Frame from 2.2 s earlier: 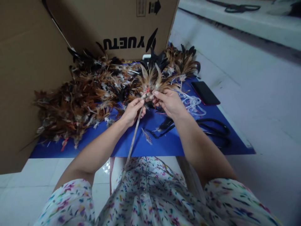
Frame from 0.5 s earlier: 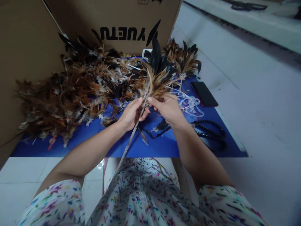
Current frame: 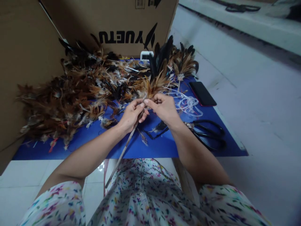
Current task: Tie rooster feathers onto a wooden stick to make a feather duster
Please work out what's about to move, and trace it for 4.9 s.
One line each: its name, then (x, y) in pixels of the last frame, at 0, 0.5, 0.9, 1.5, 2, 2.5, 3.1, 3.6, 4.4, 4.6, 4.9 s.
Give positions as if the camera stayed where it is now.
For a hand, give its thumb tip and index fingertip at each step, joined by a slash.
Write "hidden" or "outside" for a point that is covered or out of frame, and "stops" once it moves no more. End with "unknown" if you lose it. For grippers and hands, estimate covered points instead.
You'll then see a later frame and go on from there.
wooden stick with feather bunch: (148, 96) (147, 96) (146, 97) (147, 100) (148, 99) (146, 99) (146, 98) (144, 98) stops
small brown feather: hidden hidden hidden hidden (82, 108) (121, 88) (143, 90) (140, 90) hidden hidden hidden
left hand: (148, 101)/(146, 102) (148, 101)/(142, 99) (148, 102)/(143, 101) (88, 122)/(85, 124) (82, 116)/(80, 117) (125, 101)/(117, 102) (144, 99)/(137, 102) (141, 98)/(135, 102) (143, 102)/(139, 105) stops
right hand: (144, 100)/(150, 105) (141, 98)/(146, 104) (141, 100)/(148, 105) (143, 98)/(151, 103) (143, 98)/(151, 102) (141, 100)/(148, 104) (145, 99)/(148, 103) (142, 102)/(145, 104) (140, 104)/(140, 106) stops

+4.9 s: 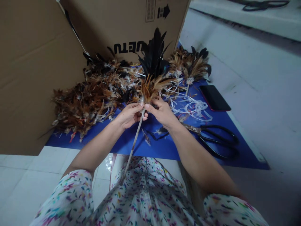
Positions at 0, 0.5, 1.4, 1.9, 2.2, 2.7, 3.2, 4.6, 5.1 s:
wooden stick with feather bunch: (146, 102) (147, 100) (155, 101) (154, 103) (154, 104) (154, 103) (152, 105) (149, 106) (148, 107)
tan fluffy feather: hidden hidden hidden hidden (108, 95) (108, 97) (136, 89) (143, 100) hidden
left hand: (147, 103)/(146, 108) (150, 99)/(147, 108) (151, 106)/(149, 116) (136, 102)/(137, 105) (106, 103)/(108, 101) (103, 102)/(104, 101) (139, 101)/(133, 101) (150, 109)/(142, 109) (149, 111)/(143, 110)
right hand: (144, 104)/(145, 106) (144, 104)/(144, 106) (150, 96)/(154, 106) (151, 96)/(153, 104) (151, 96)/(151, 104) (150, 96)/(152, 105) (147, 98)/(149, 106) (144, 100)/(148, 107) (146, 100)/(147, 104)

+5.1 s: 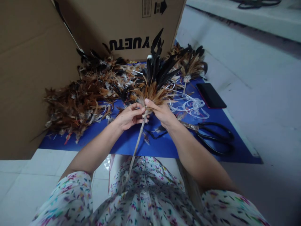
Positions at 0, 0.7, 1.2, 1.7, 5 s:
wooden stick with feather bunch: (147, 105) (146, 105) (145, 104) (143, 99) (153, 105)
left hand: (147, 110)/(141, 109) (145, 109)/(147, 112) (149, 107)/(143, 113) (146, 100)/(139, 108) (136, 102)/(127, 101)
right hand: (145, 99)/(146, 103) (144, 100)/(144, 102) (145, 99)/(144, 101) (146, 112)/(142, 104) (150, 95)/(150, 95)

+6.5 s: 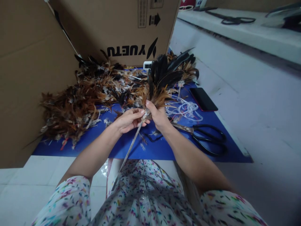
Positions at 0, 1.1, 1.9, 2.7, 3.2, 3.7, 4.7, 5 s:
wooden stick with feather bunch: (149, 108) (147, 106) (146, 105) (158, 102) (158, 103) (157, 104) (155, 103) (154, 104)
left hand: (148, 111)/(146, 114) (151, 108)/(143, 116) (145, 105)/(141, 114) (151, 111)/(152, 114) (125, 111)/(129, 109) (108, 122)/(109, 124) (141, 106)/(141, 108) (145, 111)/(148, 108)
right hand: (146, 100)/(145, 104) (147, 100)/(143, 98) (143, 103)/(144, 106) (158, 94)/(151, 102) (158, 95)/(153, 94) (157, 96)/(150, 93) (157, 95)/(149, 94) (157, 96)/(149, 96)

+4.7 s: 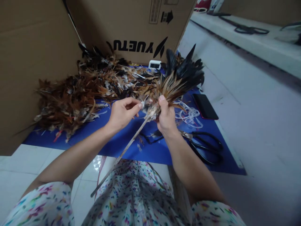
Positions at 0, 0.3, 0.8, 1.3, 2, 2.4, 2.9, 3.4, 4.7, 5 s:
wooden stick with feather bunch: (158, 104) (156, 105) (155, 107) (156, 106) (154, 108) (154, 108) (154, 108) (155, 107) (149, 108) (149, 106)
left hand: (143, 105)/(142, 107) (146, 111)/(149, 108) (152, 106)/(147, 111) (151, 110)/(147, 111) (153, 111)/(145, 110) (152, 112)/(146, 112) (152, 106)/(155, 112) (154, 107)/(155, 113) (158, 114)/(146, 117) (155, 110)/(147, 113)
right hand: (161, 96)/(152, 94) (160, 97)/(152, 96) (160, 98)/(147, 95) (157, 98)/(146, 103) (155, 98)/(148, 102) (152, 100)/(147, 106) (153, 99)/(150, 109) (153, 99)/(153, 108) (145, 104)/(144, 109) (150, 101)/(148, 106)

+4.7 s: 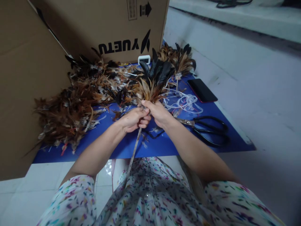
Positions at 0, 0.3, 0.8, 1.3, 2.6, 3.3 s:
wooden stick with feather bunch: (146, 104) (144, 103) (137, 97) (130, 100) (129, 96) (134, 99)
thin dark feather: hidden hidden hidden (155, 89) (144, 106) (144, 103)
left hand: (155, 109)/(145, 114) (151, 106)/(144, 110) (139, 99)/(135, 106) (131, 98)/(126, 111) (132, 95)/(130, 99) (137, 98)/(132, 103)
right hand: (141, 101)/(141, 107) (144, 98)/(144, 103) (149, 95)/(148, 97) (156, 88)/(152, 93) (153, 107)/(156, 110) (147, 98)/(148, 101)

